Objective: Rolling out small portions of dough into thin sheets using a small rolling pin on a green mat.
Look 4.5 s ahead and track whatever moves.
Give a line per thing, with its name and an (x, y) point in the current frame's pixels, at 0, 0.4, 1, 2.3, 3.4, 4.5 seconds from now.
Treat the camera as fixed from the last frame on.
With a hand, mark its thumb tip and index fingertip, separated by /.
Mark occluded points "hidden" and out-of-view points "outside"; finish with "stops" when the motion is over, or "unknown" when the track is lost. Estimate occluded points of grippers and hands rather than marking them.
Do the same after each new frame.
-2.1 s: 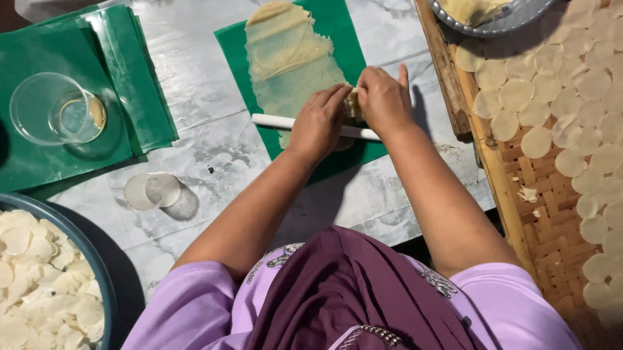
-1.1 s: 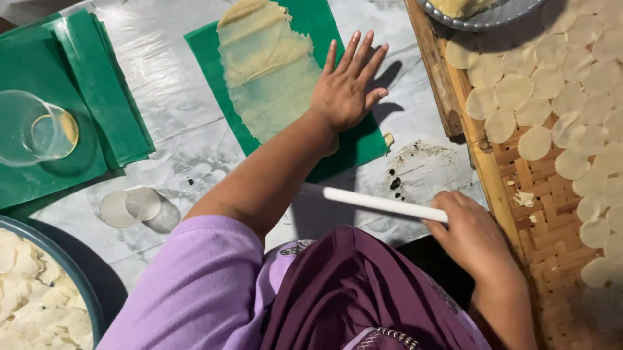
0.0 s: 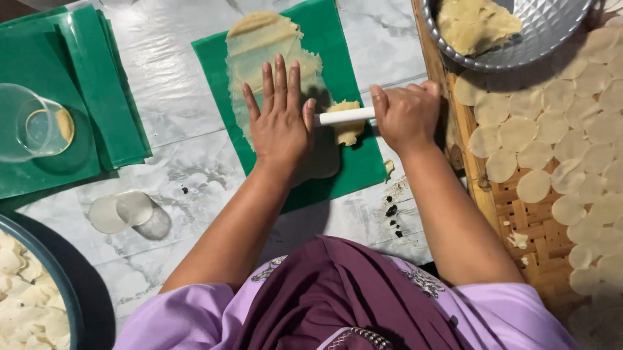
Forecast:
white rolling pin: (352, 116) (350, 119) (357, 125) (345, 128) (345, 126) (340, 129)
left hand: (311, 101)/(294, 63) (309, 102)/(293, 67) (315, 113)/(297, 79) (312, 135)/(321, 118) (317, 135)/(303, 108) (317, 139)/(301, 111)
right hand: (374, 87)/(383, 107) (380, 91)/(390, 117) (384, 99)/(387, 116) (394, 126)/(376, 110) (371, 128)/(382, 90) (367, 129)/(374, 95)

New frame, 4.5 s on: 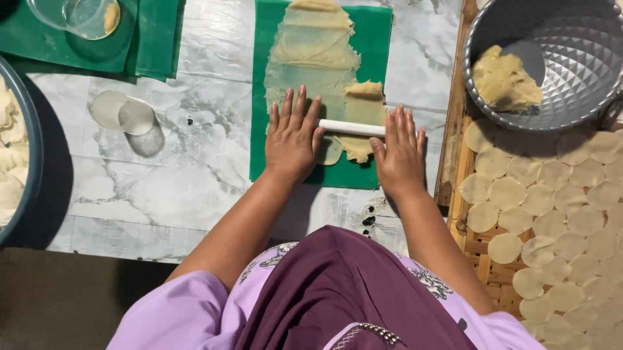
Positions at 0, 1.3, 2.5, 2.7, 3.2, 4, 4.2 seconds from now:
white rolling pin: (349, 127) (354, 82) (350, 89) (352, 81) (347, 104) (341, 116) (341, 111)
left hand: (324, 129)/(320, 98) (341, 66)/(335, 34) (331, 73)/(328, 45) (331, 50)/(323, 20) (323, 108)/(318, 75) (312, 131)/(306, 99) (318, 122)/(307, 89)
right hand: (372, 138)/(389, 113) (372, 67)/(397, 42) (372, 76)/(395, 48) (373, 50)/(396, 23) (367, 114)/(395, 83) (365, 136)/(388, 106) (362, 126)/(389, 95)

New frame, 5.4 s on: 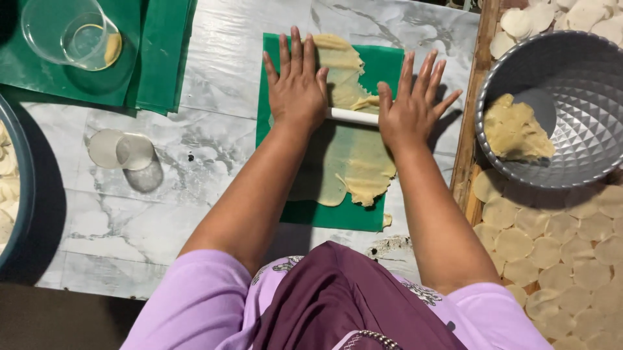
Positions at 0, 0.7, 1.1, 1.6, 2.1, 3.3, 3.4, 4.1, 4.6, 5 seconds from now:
white rolling pin: (351, 117) (349, 142) (368, 92) (366, 101) (361, 110) (358, 75) (358, 87) (357, 119) (353, 156) (351, 170)
left hand: (325, 70)/(309, 36) (323, 127)/(324, 102) (334, 77)/(334, 46) (339, 89)/(334, 53) (332, 112)/(329, 79) (334, 24)/outside (332, 54)/(319, 15) (331, 63)/(317, 24) (323, 151)/(313, 118) (320, 142)/(313, 109)
right hand: (382, 83)/(411, 52) (380, 161)/(374, 142) (398, 108)/(393, 81) (385, 114)/(401, 78) (381, 127)/(401, 96) (385, 34)/(415, 4) (382, 64)/(417, 34) (391, 76)/(411, 46) (378, 163)/(398, 136) (383, 154)/(401, 127)

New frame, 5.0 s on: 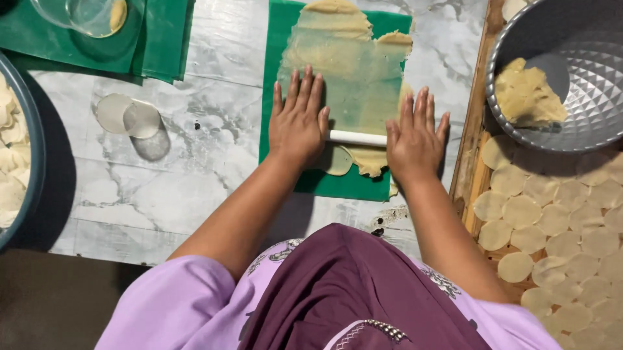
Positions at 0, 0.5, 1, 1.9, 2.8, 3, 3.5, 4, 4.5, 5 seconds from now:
white rolling pin: (357, 138) (357, 121) (352, 163) (350, 163) (348, 167) (348, 181) (345, 182) (348, 183) (350, 180) (344, 184)
left hand: (327, 109)/(319, 75) (324, 70)/(313, 33) (321, 157)/(313, 124) (317, 130)/(309, 92) (315, 139)/(308, 106) (314, 165)/(308, 134) (317, 169)/(308, 136) (321, 167)/(313, 134) (322, 163)/(314, 130) (311, 154)/(302, 123)
right hand: (391, 121)/(409, 94) (392, 83)/(412, 51) (383, 174)/(406, 146) (378, 161)/(399, 133) (376, 159)/(391, 129) (377, 183)/(395, 153) (373, 177)/(390, 152) (375, 172)/(393, 145) (402, 191)/(397, 176) (372, 186)/(390, 157)

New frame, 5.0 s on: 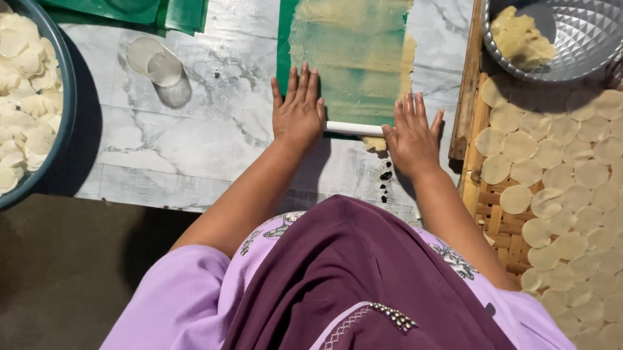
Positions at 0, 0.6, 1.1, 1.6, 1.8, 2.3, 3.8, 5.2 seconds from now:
white rolling pin: (354, 128) (354, 119) (363, 119) (366, 94) (367, 75) (374, 49) (374, 3) outside
left hand: (323, 100)/(315, 71) (322, 86)/(309, 56) (336, 126)/(326, 95) (338, 100)/(330, 70) (343, 59)/(334, 31) (342, 49)/(333, 14) outside outside
right hand: (382, 127)/(397, 102) (380, 94)/(397, 65) (384, 101)/(408, 77) (373, 101)/(399, 74) (377, 65)/(402, 34) (374, 56)/(403, 27) outside outside

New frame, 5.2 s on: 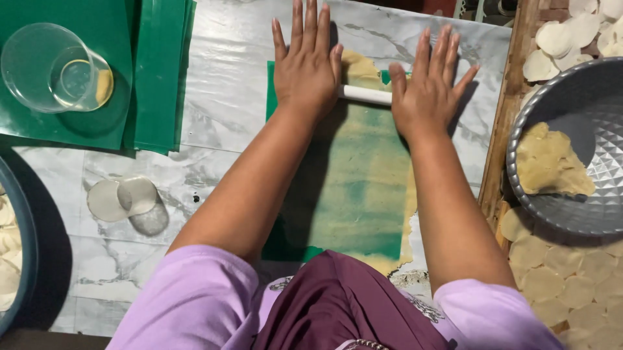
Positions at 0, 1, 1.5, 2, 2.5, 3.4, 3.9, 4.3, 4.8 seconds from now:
white rolling pin: (368, 95) (370, 96) (379, 65) (372, 60) (327, 164) (364, 249) (351, 268) (356, 257) (352, 258)
right hand: (393, 65)/(427, 29) (390, 87)/(428, 48) (416, 7)/outside (436, 108)/(434, 88) (363, 134)/(381, 94) (390, 233)/(403, 202) (393, 281)/(388, 266) (375, 272)/(396, 229) (369, 268)/(391, 231)

